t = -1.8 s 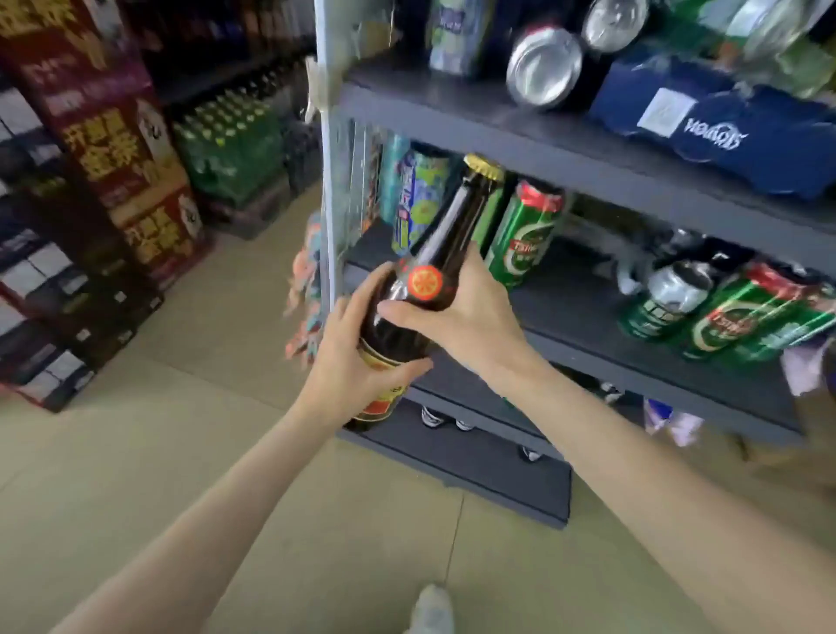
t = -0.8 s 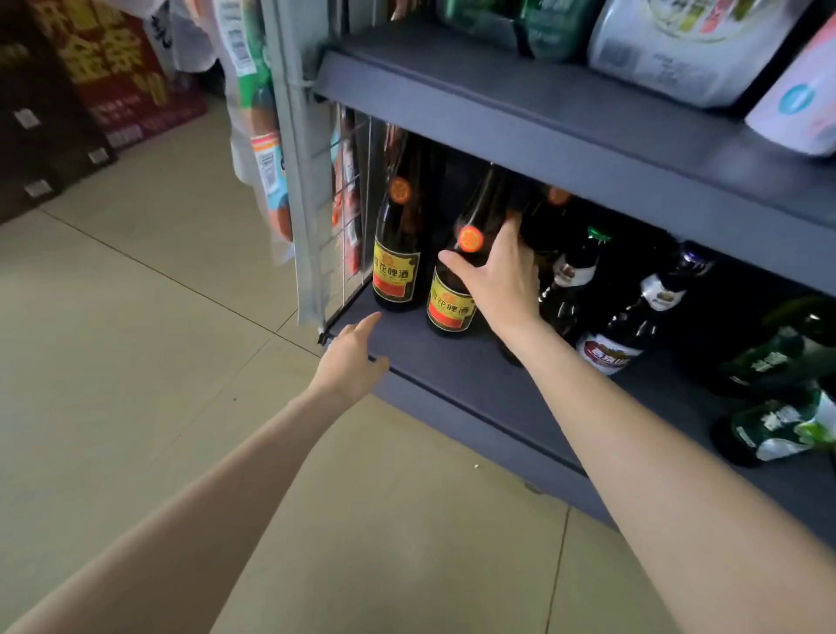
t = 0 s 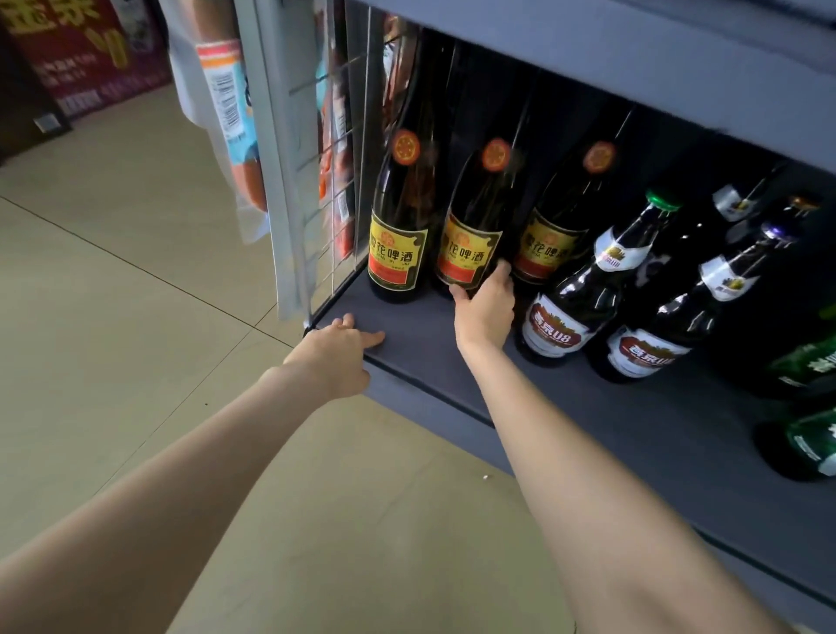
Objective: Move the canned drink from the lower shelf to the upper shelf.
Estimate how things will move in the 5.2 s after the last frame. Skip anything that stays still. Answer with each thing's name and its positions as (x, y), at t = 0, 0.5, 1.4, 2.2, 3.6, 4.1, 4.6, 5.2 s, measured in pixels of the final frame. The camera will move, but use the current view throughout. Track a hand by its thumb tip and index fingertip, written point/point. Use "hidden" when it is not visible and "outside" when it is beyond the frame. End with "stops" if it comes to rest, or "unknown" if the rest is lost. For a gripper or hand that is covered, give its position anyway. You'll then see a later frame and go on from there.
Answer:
brown beer bottle with yellow label: (478, 216) (480, 183) hidden (600, 123) hidden hidden hidden hidden
left hand: (364, 360)/(387, 316) (360, 363)/(387, 316) outside outside outside unknown

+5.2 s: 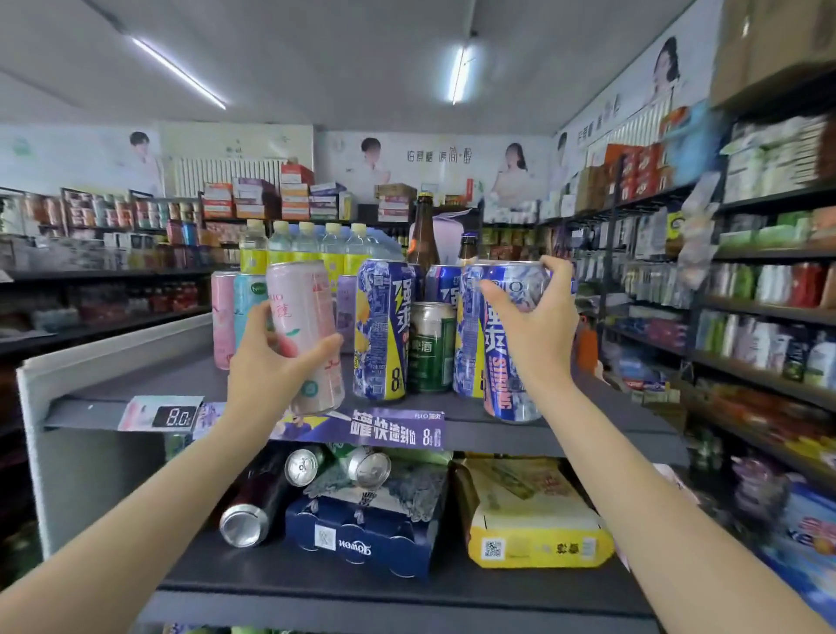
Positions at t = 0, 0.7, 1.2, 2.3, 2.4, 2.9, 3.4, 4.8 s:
slim pink peach can: (306, 336) (319, 329) (309, 322) hidden hidden (318, 321) hidden hidden
tall blue and pink RIO Strong can: (515, 342) (536, 322) (536, 322) (536, 322) (536, 322) (536, 322) (536, 322) hidden
dark U8 beer bottle with blue cap: (469, 251) (469, 251) (469, 251) (469, 251) (469, 251) (479, 255) (501, 169) outside
left hand: (341, 337)/(292, 301) (347, 334)/(298, 306) (335, 336)/(290, 306) (459, 240)/(466, 210) (458, 250)/(466, 223) (456, 257)/(461, 222) (489, 193)/(479, 154) outside
right hand: (483, 275)/(531, 259) (454, 285)/(473, 253) (367, 369)/(405, 308) (480, 241)/(475, 211) (474, 252)/(465, 220) (467, 259)/(465, 239) (502, 111)/(506, 77) outside

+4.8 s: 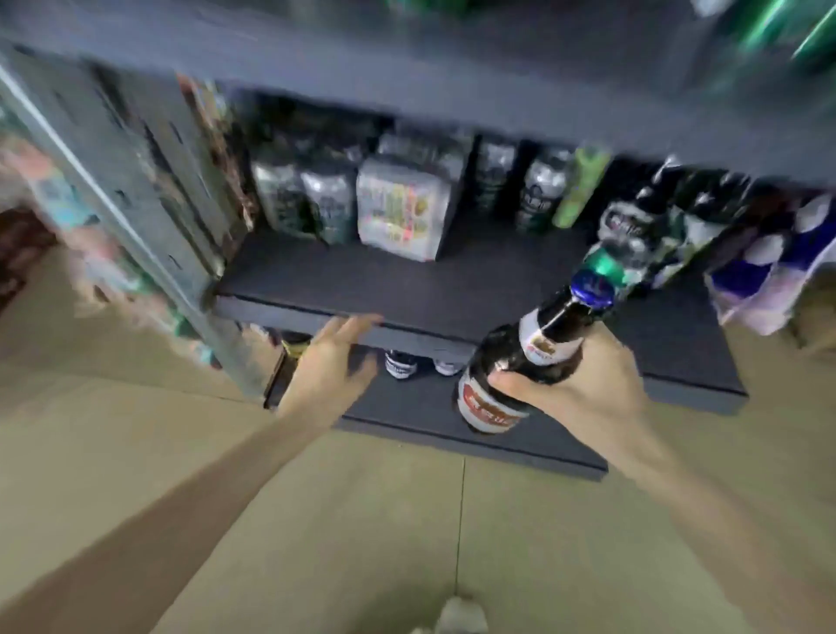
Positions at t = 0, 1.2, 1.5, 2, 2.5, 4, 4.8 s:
short green Snow beer can: (609, 268) (609, 268) (609, 268) (609, 268) (597, 268) (491, 233) (491, 241)
dark U8 beer bottle with blue cap: (522, 359) (434, 374) (432, 376) (432, 385) stops
slim light green RIO can: (581, 186) (581, 186) (581, 186) (581, 186) (581, 186) (583, 186) (578, 286)
left hand: (369, 354)/(375, 319) (394, 389)/(399, 350) (378, 390)/(389, 359) (415, 324)/(435, 293) (433, 294)/(434, 258) (484, 282)/(504, 224) (504, 297)/(509, 247)
right hand: (487, 384)/(522, 345) (415, 371)/(447, 349) (414, 381)/(447, 352) (537, 357)/(569, 322) (564, 307)/(644, 259) (577, 184)/(617, 143) (573, 264)/(603, 235)

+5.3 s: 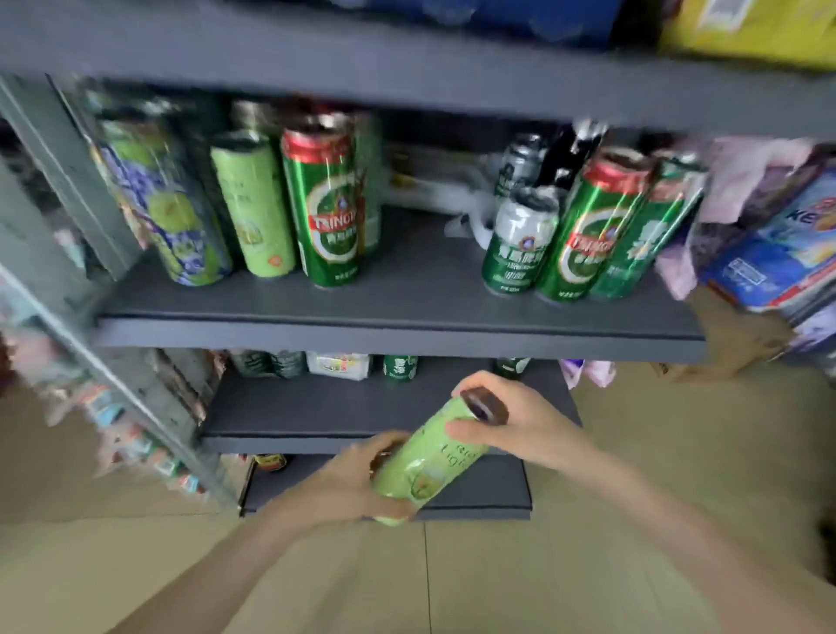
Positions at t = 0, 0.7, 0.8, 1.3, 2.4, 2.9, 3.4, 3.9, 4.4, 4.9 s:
tall green and white Tsingtao can: hidden hidden outside outside outside outside outside outside (532, 231) (452, 226)

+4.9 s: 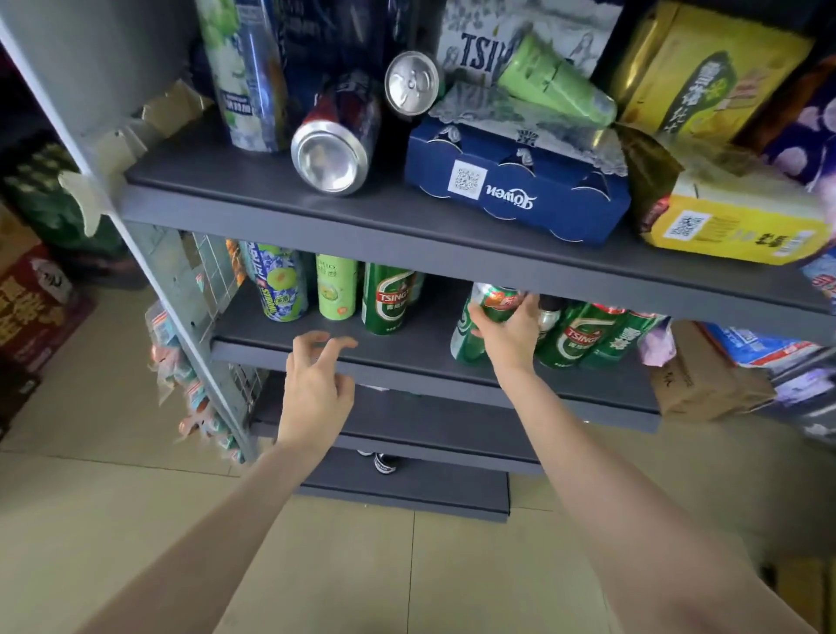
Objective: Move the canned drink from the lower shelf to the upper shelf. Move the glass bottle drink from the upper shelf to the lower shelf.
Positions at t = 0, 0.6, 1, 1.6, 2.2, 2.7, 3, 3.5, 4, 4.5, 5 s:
tall green and white Tsingtao can: (481, 322) (481, 298) (469, 313) stops
slim light green RIO can: (337, 286) (335, 270) (338, 291) outside outside outside outside stops
left hand: (332, 376)/(352, 340) (347, 300)/(311, 272) (355, 324)/(317, 293) outside outside outside unknown
right hand: (464, 304)/(497, 295) (454, 343)/(486, 325) (436, 371)/(454, 345) (316, 9)/outside outside outside unknown

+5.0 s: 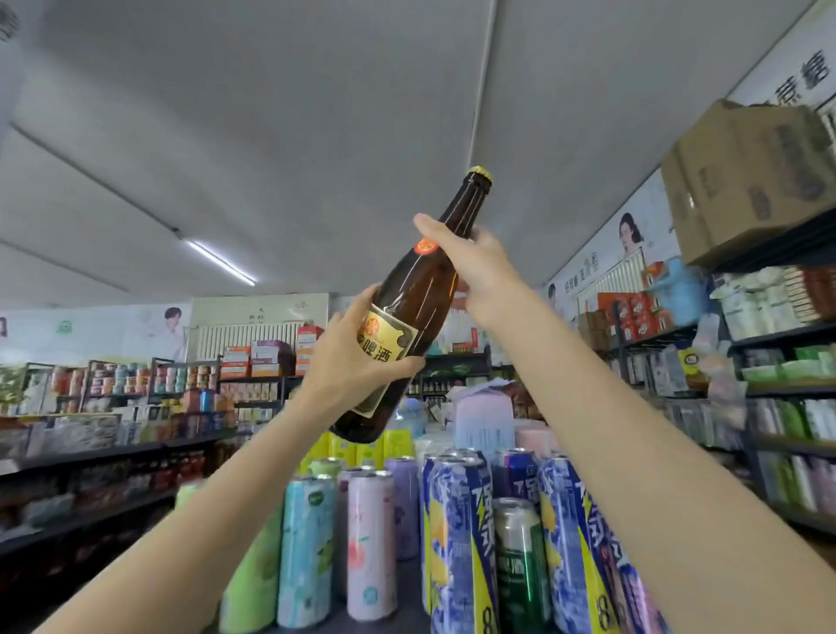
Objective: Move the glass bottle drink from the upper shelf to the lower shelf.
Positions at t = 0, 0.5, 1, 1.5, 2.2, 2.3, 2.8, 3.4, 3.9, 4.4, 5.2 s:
brown beer bottle with yellow label: (405, 316) outside hidden hidden outside outside outside stops
right hand: (408, 231)/(434, 231) outside unknown

